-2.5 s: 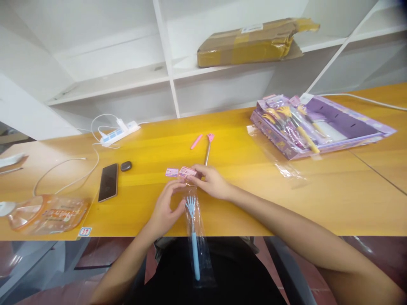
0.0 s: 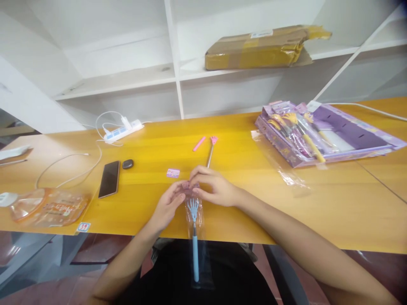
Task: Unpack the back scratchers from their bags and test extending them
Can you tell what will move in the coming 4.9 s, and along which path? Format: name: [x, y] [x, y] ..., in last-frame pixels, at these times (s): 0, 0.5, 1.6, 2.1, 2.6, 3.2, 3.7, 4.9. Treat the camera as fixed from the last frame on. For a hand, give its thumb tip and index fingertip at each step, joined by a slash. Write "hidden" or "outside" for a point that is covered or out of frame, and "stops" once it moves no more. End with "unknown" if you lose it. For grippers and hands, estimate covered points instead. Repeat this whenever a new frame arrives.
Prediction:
blue back scratcher in clear bag: [195, 235] [194, 237] [199, 225] [295, 114] [294, 120] [292, 129] stops
small pink-purple label card: [188, 186] [190, 191] [179, 180] [289, 86] [283, 93] [276, 101] stops
pink-claw telescopic back scratcher: [211, 152] [211, 152] [211, 152] [211, 152] [211, 152] [210, 153] [246, 197] [236, 209]
pink handle sleeve: [199, 144] [199, 144] [199, 144] [199, 144] [199, 144] [200, 143] [188, 207] [188, 207]
left hand: [185, 192]/[189, 183] [187, 191]/[186, 195] [193, 203]/[188, 186] [200, 213]/[202, 194] [192, 207]/[197, 195] [201, 147]/[199, 142] [182, 206]/[188, 208] [180, 210]/[192, 203]
right hand: [193, 191]/[190, 190] [189, 198]/[188, 191] [199, 242]/[206, 239] [301, 118]/[309, 112] unknown

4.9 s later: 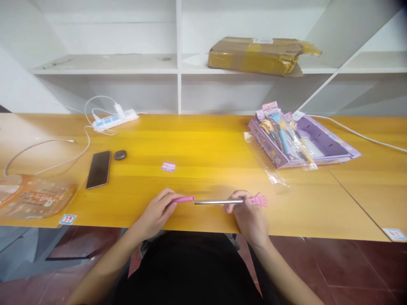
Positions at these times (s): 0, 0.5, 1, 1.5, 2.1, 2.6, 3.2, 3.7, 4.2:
pink-claw telescopic back scratcher: [230, 202] [231, 201] [232, 204] [229, 214] [216, 205] [215, 207] [202, 206] [202, 212] [222, 202]
pink handle sleeve: [182, 200] [183, 199] [183, 201] [192, 215] [187, 207] [188, 211] [176, 210] [151, 205] [126, 200]
left hand: [176, 202]/[187, 196] [176, 201]/[187, 197] [175, 203]/[185, 197] [182, 217]/[193, 210] [178, 212]/[188, 204] [176, 215]/[191, 207] [179, 214]/[183, 201] [167, 207]/[173, 204] [131, 201]/[133, 194]
right hand: [246, 196]/[234, 199] [244, 198]/[232, 199] [243, 201]/[230, 202] [231, 212]/[213, 213] [235, 204]/[211, 203] [231, 206]/[214, 220] [219, 210]/[211, 203] [231, 211]/[224, 211] [307, 201]/[309, 200]

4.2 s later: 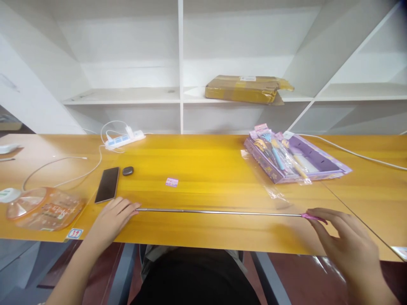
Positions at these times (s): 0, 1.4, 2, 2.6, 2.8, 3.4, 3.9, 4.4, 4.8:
pink-claw telescopic back scratcher: [223, 213] [202, 220] [203, 222] [221, 211] [219, 213] [218, 208] [220, 197] [199, 211] [201, 213]
pink handle sleeve: [135, 210] hidden hidden [134, 210] [133, 211] [138, 212] [135, 202] [186, 212] [186, 213]
left hand: [139, 213]/[140, 207] [190, 220]/[189, 220] [184, 224]/[190, 221] [135, 210]/[139, 208] [135, 211]/[134, 211] [140, 213]/[140, 211] [137, 204]/[138, 199] [190, 216]/[186, 215] [190, 217]/[187, 214]
right hand: [306, 215]/[307, 214] [217, 222]/[208, 219] [212, 222]/[210, 224] [306, 217]/[302, 213] [303, 219]/[299, 216] [293, 208]/[294, 207] [301, 194]/[299, 194] [210, 214]/[208, 213] [210, 215]/[208, 216]

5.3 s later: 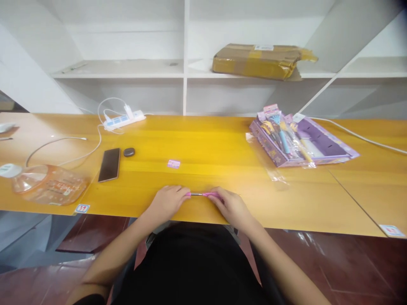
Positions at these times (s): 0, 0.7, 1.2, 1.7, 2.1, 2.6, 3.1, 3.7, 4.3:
pink-claw telescopic back scratcher: [202, 195] [216, 188] [217, 187] [226, 179] [201, 189] [198, 189] [199, 189] [199, 184] [206, 201]
pink handle sleeve: [188, 194] [133, 185] [135, 184] [151, 182] [185, 193] [180, 191] [181, 191] [180, 189] [184, 197]
long clear plastic bag: [266, 160] [266, 160] [266, 160] [266, 160] [266, 160] [266, 160] [266, 160] [242, 163] [198, 181]
left hand: [190, 195]/[188, 195] [136, 187]/[134, 185] [139, 186]/[136, 185] [154, 183]/[152, 182] [188, 194]/[185, 194] [184, 191]/[181, 194] [184, 191]/[180, 195] [181, 189]/[181, 188] [186, 200]/[187, 199]
right hand: [209, 195]/[206, 195] [292, 194]/[288, 193] [301, 189]/[296, 190] [289, 180]/[302, 172] [206, 205]/[213, 182] [209, 200]/[208, 182] [238, 188]/[232, 177] [241, 193]/[233, 188] [209, 222]/[211, 220]

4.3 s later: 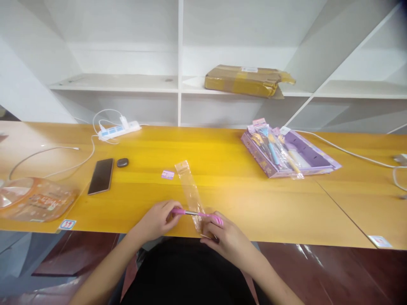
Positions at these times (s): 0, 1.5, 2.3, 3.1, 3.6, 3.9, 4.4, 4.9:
pink-claw telescopic back scratcher: [200, 214] hidden [195, 224] [195, 225] [192, 225] [193, 225] [197, 223] [176, 207]
pink handle sleeve: [178, 211] hidden hidden hidden hidden hidden hidden [199, 226]
long clear plastic bag: [191, 194] [158, 179] [150, 184] [152, 190] [155, 189] [158, 189] [165, 196] [152, 183]
left hand: [179, 214]/[181, 213] [171, 204]/[169, 202] [173, 204]/[169, 202] [172, 201]/[165, 198] [173, 201]/[165, 198] [176, 203]/[168, 200] [184, 211]/[177, 202] [169, 200]/[165, 194]

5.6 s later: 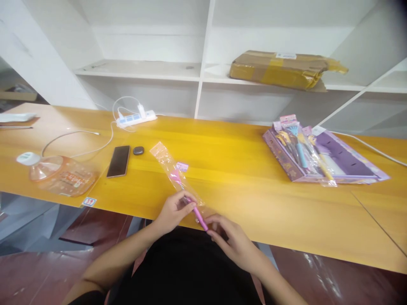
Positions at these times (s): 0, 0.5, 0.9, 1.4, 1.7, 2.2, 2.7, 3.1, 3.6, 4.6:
pink-claw telescopic back scratcher: [182, 187] [190, 191] [193, 185] [201, 183] [201, 182] [202, 180] [204, 182] [208, 177] [208, 176] [188, 204]
pink handle sleeve: [200, 218] [202, 229] [204, 224] [205, 208] [203, 204] [204, 203] [205, 214] [207, 206] [209, 206] [185, 236]
long clear plastic bag: [179, 181] [187, 186] [194, 189] [202, 197] [201, 195] [202, 189] [204, 191] [207, 184] [208, 184] [187, 218]
left hand: [196, 203]/[196, 203] [203, 209]/[205, 212] [205, 216]/[209, 219] [205, 217]/[211, 223] [201, 210]/[210, 220] [206, 220]/[210, 218] [202, 218]/[210, 207] [204, 217]/[214, 200] [204, 214]/[214, 206] [191, 198]/[183, 173]
right hand: [209, 232]/[204, 224] [207, 247]/[208, 228] [208, 236]/[208, 218] [210, 255]/[208, 219] [212, 234]/[210, 233] [210, 217]/[212, 221] [208, 215]/[212, 220] [211, 214]/[218, 220] [215, 213]/[224, 219] [197, 195]/[197, 200]

